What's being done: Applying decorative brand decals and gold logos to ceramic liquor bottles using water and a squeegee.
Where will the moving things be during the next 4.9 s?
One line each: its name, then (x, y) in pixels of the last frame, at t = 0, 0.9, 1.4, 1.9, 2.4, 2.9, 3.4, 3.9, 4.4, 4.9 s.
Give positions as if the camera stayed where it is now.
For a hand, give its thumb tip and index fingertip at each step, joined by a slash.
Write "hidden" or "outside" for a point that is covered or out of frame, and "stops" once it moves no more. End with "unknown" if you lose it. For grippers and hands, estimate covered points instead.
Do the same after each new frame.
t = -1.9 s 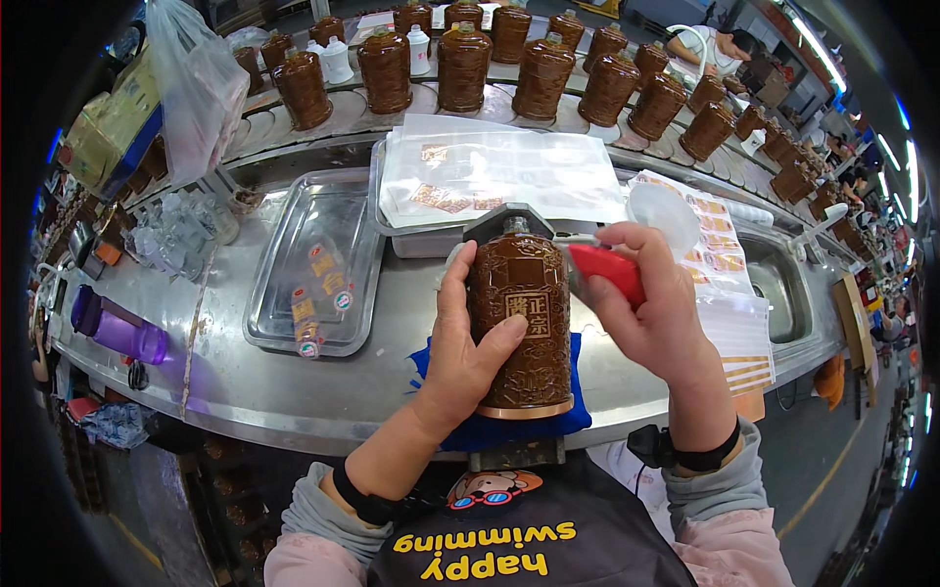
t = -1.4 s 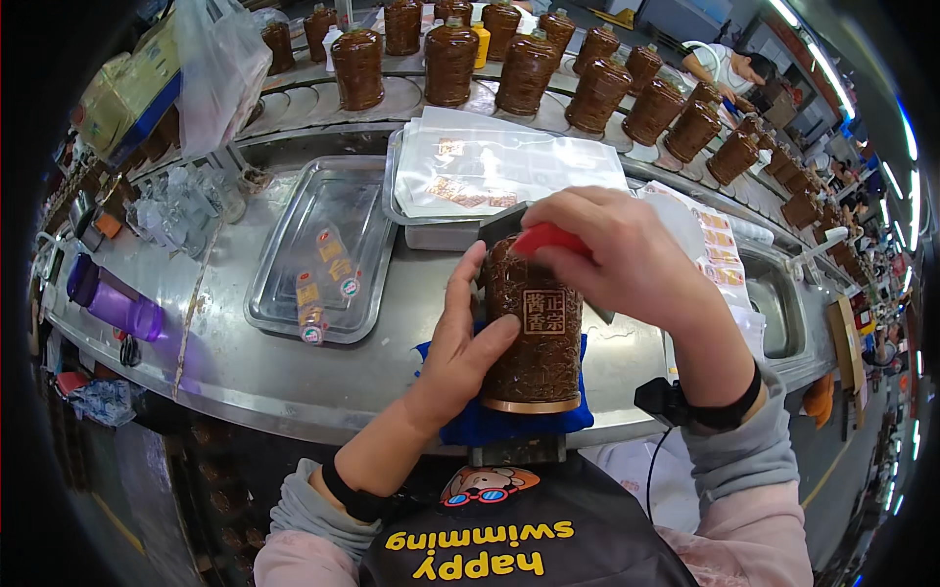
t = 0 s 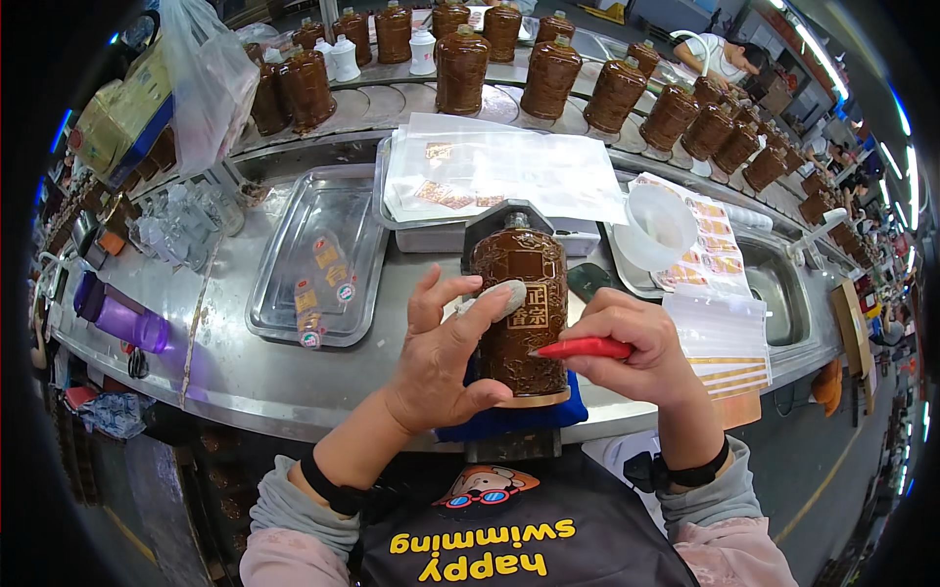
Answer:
red squeegee: (585, 349) (592, 304) (527, 389) (598, 317) (603, 312) (595, 302) (602, 314) (601, 326) (555, 294) (557, 264)
left hand: (524, 396)/(503, 289) (507, 397)/(482, 310) (513, 392)/(470, 306) (520, 399)/(476, 299) (509, 393)/(502, 322) (531, 369)/(527, 278) (521, 371)/(533, 295) (536, 409)/(552, 351) (488, 388)/(490, 338) (487, 390)/(483, 340)
right hand: (573, 363)/(570, 344) (587, 282)/(593, 278) (528, 402)/(519, 380) (586, 316)/(595, 297) (593, 302)/(595, 292) (591, 284)/(588, 279) (593, 300)/(592, 294) (599, 310)/(596, 302) (550, 303)/(555, 288) (548, 284)/(558, 271)

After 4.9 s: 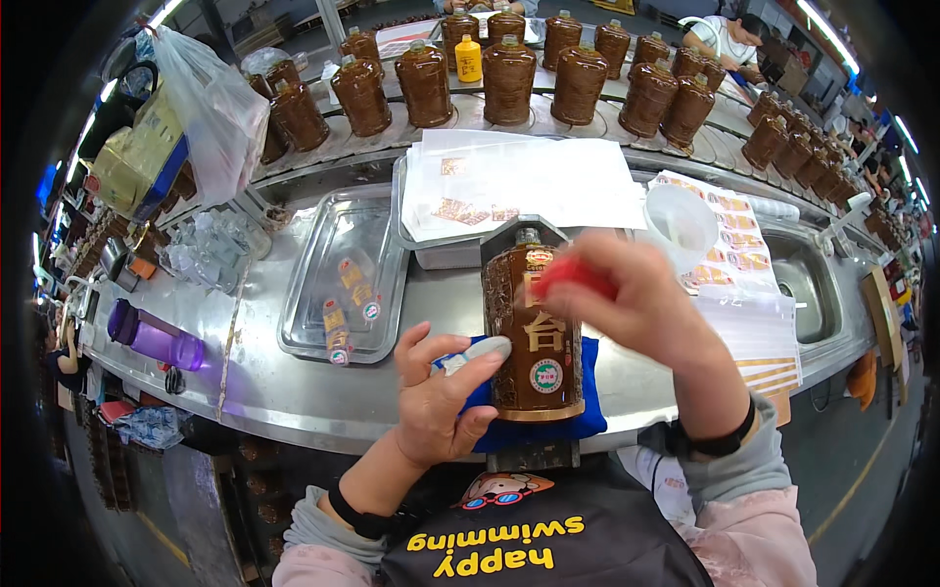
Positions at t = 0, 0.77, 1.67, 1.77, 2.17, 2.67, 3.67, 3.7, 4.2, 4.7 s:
red squeegee: (567, 280) (581, 267) (620, 332) (620, 336) (615, 351) (598, 389) (614, 397) (615, 399) (611, 388) (593, 375)
left hand: (501, 407)/(498, 358) (532, 311)/(537, 258) (556, 403)/(572, 357) (555, 409)/(570, 363) (539, 425)/(555, 378) (499, 454)/(501, 411) (524, 411)/(490, 348) (522, 415)/(494, 359) (514, 413)/(487, 361) (507, 430)/(518, 434)
right hand: (559, 301)/(569, 287) (570, 237)/(566, 244) (618, 311)/(612, 308) (620, 316)/(614, 313) (610, 335)/(607, 328) (603, 371)/(598, 363) (608, 382)/(609, 373) (611, 384)/(611, 375) (615, 379)/(615, 351) (588, 408)/(569, 383)

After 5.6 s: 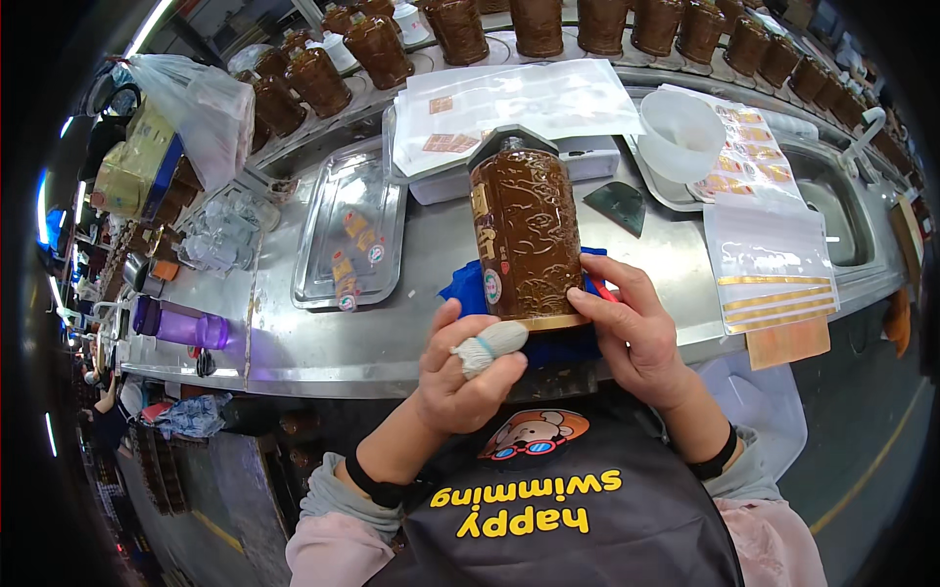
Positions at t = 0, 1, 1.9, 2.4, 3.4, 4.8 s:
red squeegee: (592, 285) (600, 278) (551, 296) (534, 284) (585, 277) (586, 274)
left hand: (514, 365)/(522, 363) (511, 364)/(517, 365) (515, 354)/(525, 356) (521, 361)/(526, 364) (519, 350)/(525, 352) (537, 350)/(542, 346)
right hand: (605, 323)/(572, 294) (604, 313)/(572, 290) (548, 298)/(547, 263) (531, 296)/(534, 271) (575, 260)/(581, 242) (574, 257)/(580, 239)

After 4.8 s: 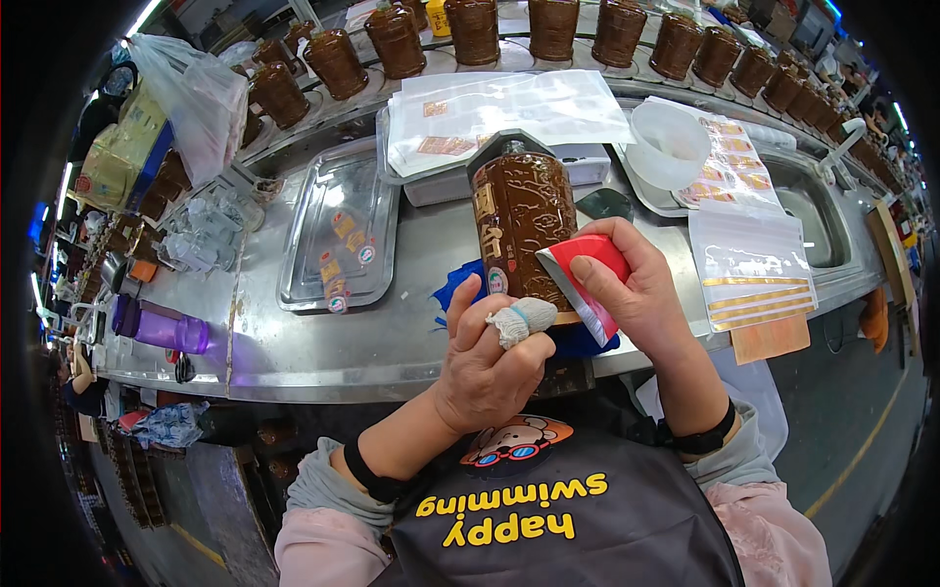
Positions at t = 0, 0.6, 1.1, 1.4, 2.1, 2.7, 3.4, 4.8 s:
left hand: (536, 354)/(543, 350) (517, 362)/(527, 364) (514, 373)/(521, 374) (523, 373)/(530, 373) (508, 376)/(517, 375) (510, 374)/(521, 376) (507, 373)/(517, 374) (528, 381)/(506, 323)

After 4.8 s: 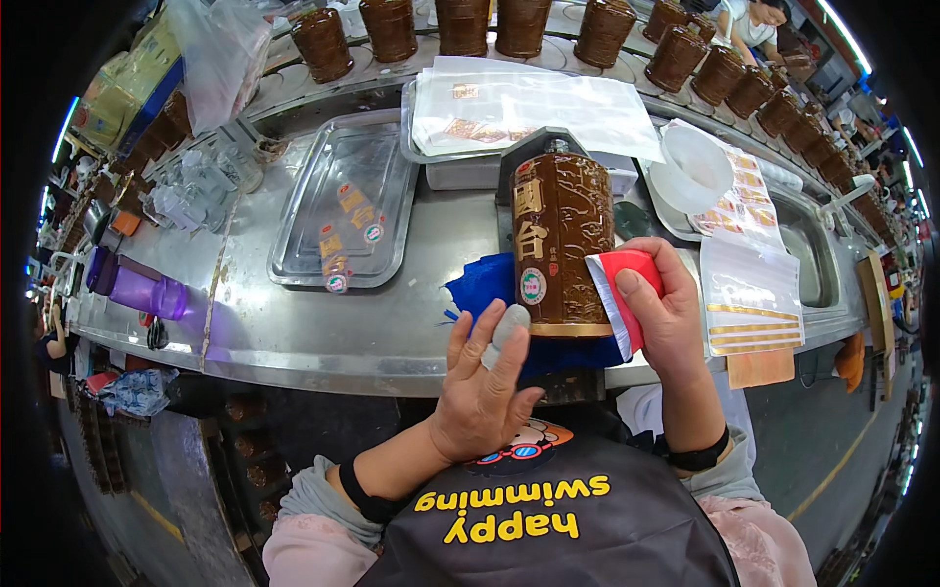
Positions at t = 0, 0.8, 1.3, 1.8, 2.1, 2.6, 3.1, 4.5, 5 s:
red squeegee: (624, 295) (620, 294) (644, 309) (644, 314) (636, 317) (649, 298) hidden (639, 304) (604, 354)
left hand: (538, 387)/(529, 327) (525, 361)/(555, 338) (530, 353)/(564, 347) (547, 374)/(583, 371) (541, 338)/(536, 289) (551, 333)/(546, 263) (573, 325)/(538, 230) (541, 338)/(510, 263) (548, 333)/(507, 252)
right hand: (618, 273)/(619, 252) (618, 273)/(618, 254) (647, 286)/(645, 268) (650, 292)/(645, 275) (640, 299)/(635, 281) (644, 307)/(640, 274) (592, 318)/(606, 248) (635, 305)/(651, 277) (602, 397)/(598, 376)

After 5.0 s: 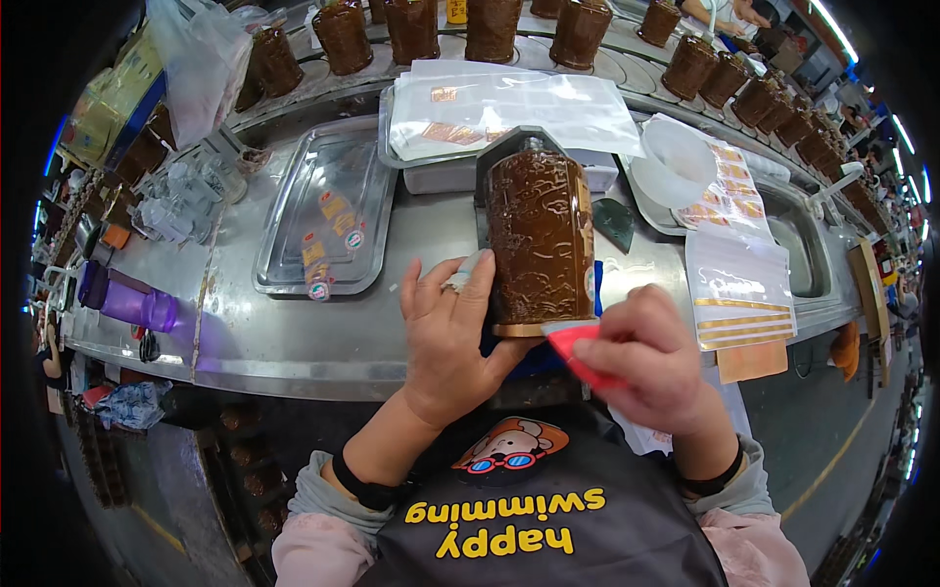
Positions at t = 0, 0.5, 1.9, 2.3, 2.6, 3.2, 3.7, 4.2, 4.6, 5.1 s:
brown ceramic liquor bottle: (539, 239) (533, 240) (538, 247) (538, 240) (534, 240) (537, 236) (522, 295) (270, 535) (328, 512) (405, 496)
red squeegee: (583, 354) (563, 397) (575, 399) (623, 323) (613, 321) (613, 301) (612, 279) (514, 277) (441, 277) (366, 279)
left hand: (528, 334)/(483, 254) (526, 332)/(480, 250) (526, 332)/(498, 246) (508, 357)/(505, 327) (505, 367)/(519, 371) (467, 156)/(501, 165) (361, 172)/(427, 163) (229, 555)/(222, 549) (328, 513)/(317, 518) (409, 499)/(399, 508)
right hand: (584, 397)/(576, 376) (576, 387)/(573, 365) (584, 395)/(585, 380) (617, 316)/(624, 298) (608, 308)/(611, 292) (566, 330)/(591, 252) (588, 345)/(615, 277) (351, 442)/(290, 452) (308, 367)/(293, 369) (350, 250)/(332, 250)

